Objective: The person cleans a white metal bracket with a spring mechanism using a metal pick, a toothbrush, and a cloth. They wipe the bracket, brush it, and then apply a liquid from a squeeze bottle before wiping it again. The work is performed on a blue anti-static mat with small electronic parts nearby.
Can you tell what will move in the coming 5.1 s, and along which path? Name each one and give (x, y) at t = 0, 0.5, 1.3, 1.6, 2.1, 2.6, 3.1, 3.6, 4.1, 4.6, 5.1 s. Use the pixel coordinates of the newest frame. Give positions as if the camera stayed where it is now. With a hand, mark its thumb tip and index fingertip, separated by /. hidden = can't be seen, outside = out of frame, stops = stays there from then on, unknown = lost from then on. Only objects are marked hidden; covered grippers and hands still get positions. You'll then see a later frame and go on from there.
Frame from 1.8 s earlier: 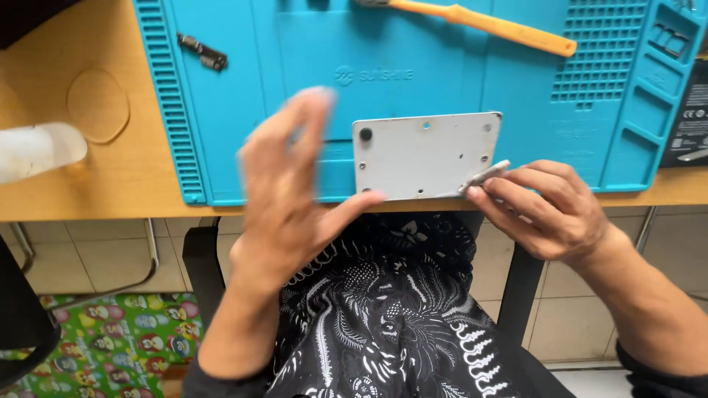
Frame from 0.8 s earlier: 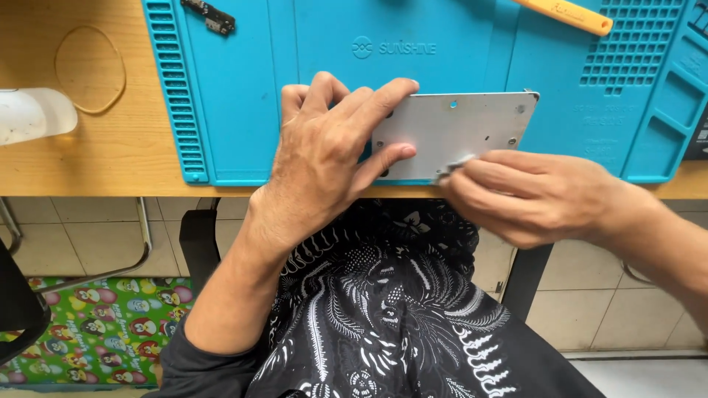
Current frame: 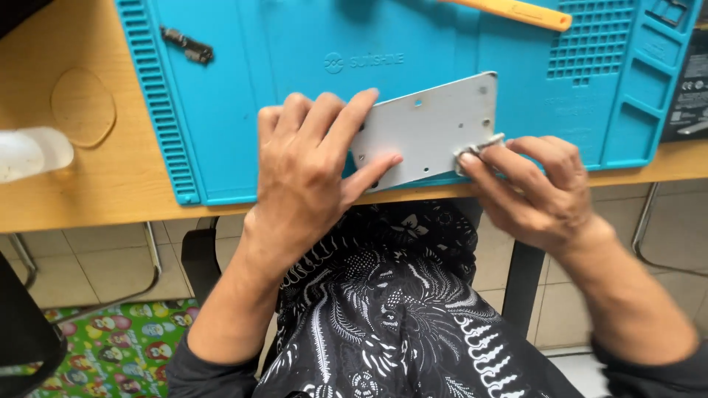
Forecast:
white metal bracket plate: (425, 132) (423, 131) (419, 134) (421, 133) (413, 136) (406, 137) (404, 145) (401, 139) (397, 136) (429, 126) (432, 111)
small white cloth: (478, 151) (475, 96) (461, 98) (449, 120) (424, 108) (430, 100) (378, 167) (391, 138) (365, 154) (419, 168) (434, 126)
left hand: (402, 153)/(368, 102) (408, 164)/(386, 126) (412, 163)/(373, 151) (416, 166)/(371, 154) (403, 78)/(361, 52) (419, 62)/(397, 34) (353, 211)/(363, 161) (355, 203)/(370, 148) (352, 233)/(355, 176) (417, 222)/(411, 161) (436, 234)/(444, 131)
right hand: (479, 176)/(467, 160) (423, 217)/(443, 125) (443, 167)/(428, 99) (417, 194)/(420, 114) (413, 176)/(402, 110) (448, 121)/(440, 76) (373, 227)/(423, 109) (373, 209)/(426, 101) (377, 211)/(422, 103) (442, 198)/(520, 119) (415, 202)/(513, 140)

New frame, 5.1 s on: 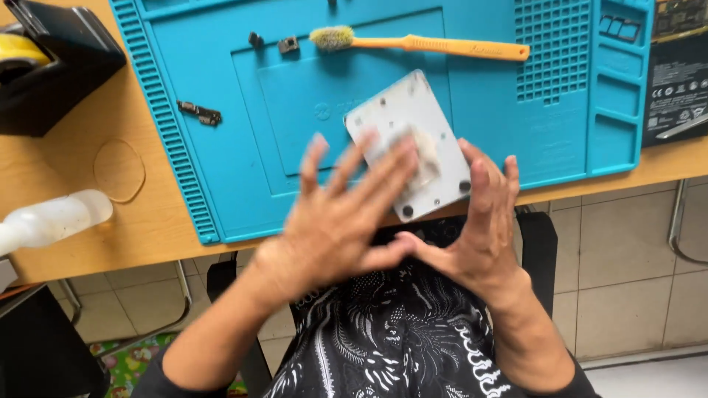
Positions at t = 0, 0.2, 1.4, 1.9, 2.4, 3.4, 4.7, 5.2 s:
white metal bracket plate: (408, 145) (411, 145) (399, 149) (394, 155) (399, 162) (396, 158) (614, 169) (426, 135)
small white cloth: (412, 158) (436, 184) (345, 134) (326, 170) (348, 141) (360, 159) (202, 233) (191, 199)
left hand: (423, 255)/(420, 162) (438, 278)/(447, 182) (325, 160)/(337, 131) (312, 179)/(316, 159) (328, 158)/(343, 131) (335, 165)/(346, 142) (209, 246)/(187, 262) (179, 205)/(183, 191)
right hand: (405, 226)/(478, 168) (399, 210)/(482, 153) (398, 205)/(428, 126) (392, 208)/(418, 132) (395, 210)/(421, 128) (397, 209)/(410, 136) (598, 172)/(630, 144) (455, 172)/(441, 83)

